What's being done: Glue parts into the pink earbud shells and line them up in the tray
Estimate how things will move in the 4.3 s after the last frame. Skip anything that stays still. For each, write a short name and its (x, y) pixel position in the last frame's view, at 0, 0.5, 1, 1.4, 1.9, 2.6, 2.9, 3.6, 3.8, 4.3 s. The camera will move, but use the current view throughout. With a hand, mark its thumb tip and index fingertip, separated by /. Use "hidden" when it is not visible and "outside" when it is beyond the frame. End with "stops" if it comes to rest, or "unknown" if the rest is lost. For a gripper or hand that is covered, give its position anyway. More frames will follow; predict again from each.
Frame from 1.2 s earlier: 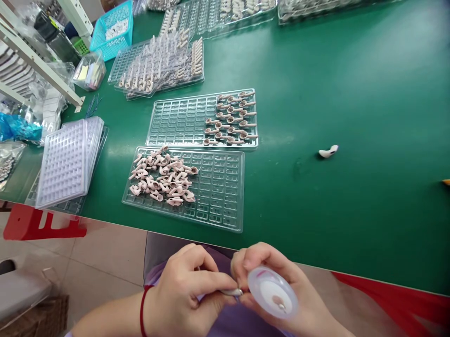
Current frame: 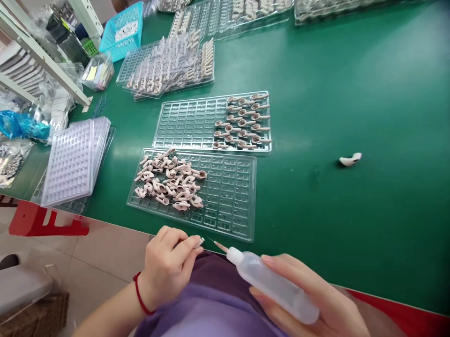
translucent needle-tip glue bottle: (271, 284) (265, 288) (263, 287) (264, 287) (268, 290) (235, 297) (230, 293) (240, 314) (244, 311) (237, 293)
pink earbud shell: (199, 242) (199, 242) (199, 242) (199, 243) (199, 242) (211, 264) (210, 262) (215, 272) (215, 271) (214, 261)
left hand: (193, 243)/(200, 239) (194, 242)/(200, 239) (195, 243)/(201, 241) (195, 242)/(201, 240) (194, 242)/(200, 240) (217, 263)/(223, 266) (215, 261)/(221, 267) (225, 274)/(227, 289) (225, 276)/(229, 291) (221, 260)/(227, 273)
right hand: (263, 287)/(261, 263) (255, 287)/(252, 259) (253, 285)/(249, 257) (254, 285)/(250, 256) (260, 290)/(257, 262) (239, 274)/(228, 274) (238, 271)/(224, 270) (233, 283)/(226, 284) (232, 283)/(230, 284) (240, 271)/(229, 270)

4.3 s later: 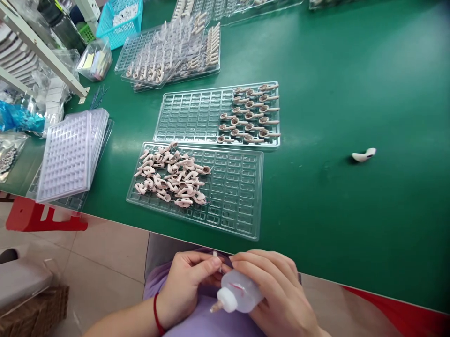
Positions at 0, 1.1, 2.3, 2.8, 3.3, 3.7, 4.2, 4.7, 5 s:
translucent needle-tip glue bottle: (240, 292) (239, 291) (268, 262) (302, 269) (303, 266) (295, 251) (295, 243) (283, 255) (270, 253)
pink earbud shell: (217, 259) (218, 257) (214, 256) (223, 92) (227, 95) (232, 90) stops
pink earbud shell: hidden hidden hidden hidden hidden hidden (188, 133) (215, 220) (206, 232)
clear plastic tray with loose shells: (198, 187) (198, 187) (198, 187) (234, 190) (250, 174) stops
left hand: (224, 259)/(229, 272) (226, 258)/(227, 267) (218, 258)/(214, 248) (210, 101)/(217, 103) (213, 100)/(221, 102) (179, 121)/(182, 125) (190, 133)/(193, 131) (211, 213)/(204, 218) (211, 243)/(207, 232)
right hand: (243, 270)/(232, 269) (245, 269)/(232, 267) (268, 247)/(257, 239) (305, 257)/(294, 247) (293, 252)/(293, 245) (304, 240)/(291, 234) (307, 233)/(290, 227) (266, 251)/(271, 230) (255, 256)/(268, 233)

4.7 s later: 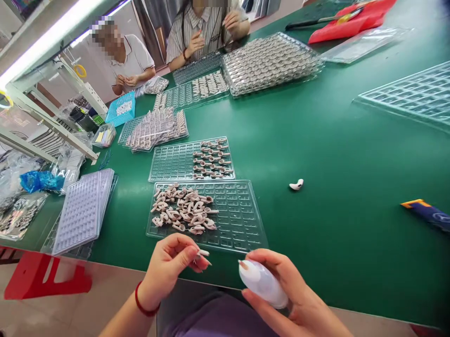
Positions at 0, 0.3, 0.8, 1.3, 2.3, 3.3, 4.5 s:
translucent needle-tip glue bottle: (262, 283) (258, 284) (271, 298) (275, 314) (278, 316) (277, 297) (270, 310)
pink earbud shell: (202, 254) (202, 269) (213, 275) (239, 309) (243, 319) (209, 271) (209, 269)
left hand: (196, 247)/(196, 254) (207, 279)/(203, 268) (209, 280)/(214, 273) (227, 309)/(239, 306) (224, 313)/(245, 313) (204, 273)/(212, 269) (205, 270)/(210, 265)
right hand: (250, 281)/(248, 260) (247, 290)/(252, 265) (253, 303)/(256, 275) (244, 307)/(261, 300) (244, 312)/(261, 303) (266, 306)/(269, 275) (266, 312)/(250, 279)

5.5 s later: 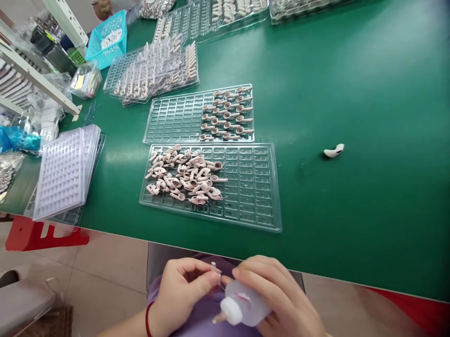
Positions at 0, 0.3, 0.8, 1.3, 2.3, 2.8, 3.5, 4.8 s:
translucent needle-tip glue bottle: (245, 304) (236, 294) (233, 292) (231, 288) hidden hidden (285, 264) (270, 262)
pink earbud shell: (215, 271) (213, 263) (213, 261) (213, 260) (203, 92) (201, 94) (209, 96) (209, 96)
pink earbud shell: hidden hidden hidden hidden hidden hidden (172, 150) (213, 246)
left hand: (221, 274)/(223, 280) (219, 266)/(220, 276) (222, 262)/(221, 277) (220, 263)/(222, 274) (193, 94)/(198, 102) (188, 96)/(195, 106) (177, 145)/(163, 153) (217, 254)/(220, 250)
right hand: (244, 280)/(235, 277) (242, 273)/(227, 273) (241, 270)/(226, 271) (243, 270)/(223, 268) unknown

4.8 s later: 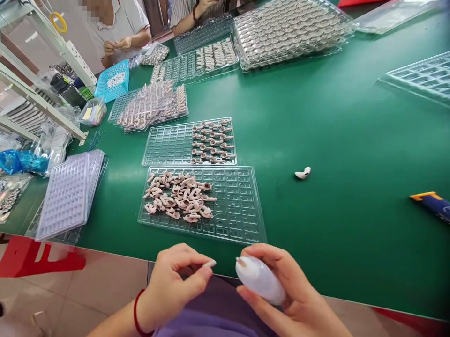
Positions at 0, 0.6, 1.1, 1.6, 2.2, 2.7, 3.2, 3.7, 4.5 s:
translucent needle-tip glue bottle: (260, 280) (272, 286) (267, 295) (268, 294) (258, 282) (259, 296) (258, 296) (259, 295) (230, 313)
pink earbud shell: (209, 265) (211, 273) (225, 296) (226, 296) (195, 253) (195, 252) (196, 252) (196, 252) (206, 283)
left hand: (212, 272)/(216, 269) (207, 275)/(217, 270) (225, 303)/(234, 297) (225, 300)/(235, 296) (192, 256)/(198, 249) (193, 255)/(198, 250) (194, 255)/(199, 250) (194, 255)/(200, 251) (212, 286)/(216, 293)
right hand: (243, 283)/(245, 260) (239, 286)/(242, 261) (234, 298)/(239, 282) (237, 300)/(243, 284) (249, 288)/(252, 263) (254, 295)/(246, 272) (253, 293)/(244, 270) (253, 293)/(243, 271) (237, 296)/(224, 296)

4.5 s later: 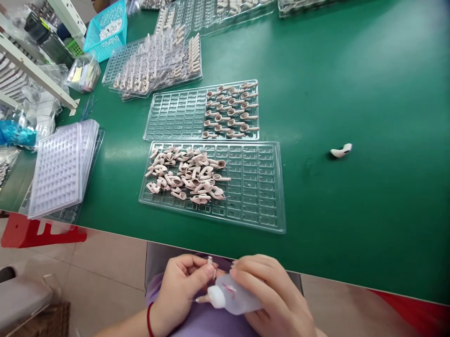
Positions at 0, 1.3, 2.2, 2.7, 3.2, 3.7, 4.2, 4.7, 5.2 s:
translucent needle-tip glue bottle: (235, 295) (277, 285) hidden hidden (325, 254) (324, 252) (263, 264) (276, 282) (274, 283)
pink earbud shell: (211, 265) (211, 275) (201, 151) (193, 128) (199, 126) stops
pink earbud shell: hidden (214, 163) (214, 163) (214, 163) (216, 163) (205, 198) (208, 247) (203, 237) (205, 236)
left hand: (216, 267)/(218, 272) (217, 276)/(212, 271) (193, 161)/(199, 162) (187, 129)/(194, 132) (218, 165)/(208, 159) (202, 204)/(213, 199) (212, 255)/(213, 247) (194, 241)/(206, 237) (194, 241)/(208, 236)
right hand: (243, 277)/(230, 279) (254, 266)/(257, 258) unknown

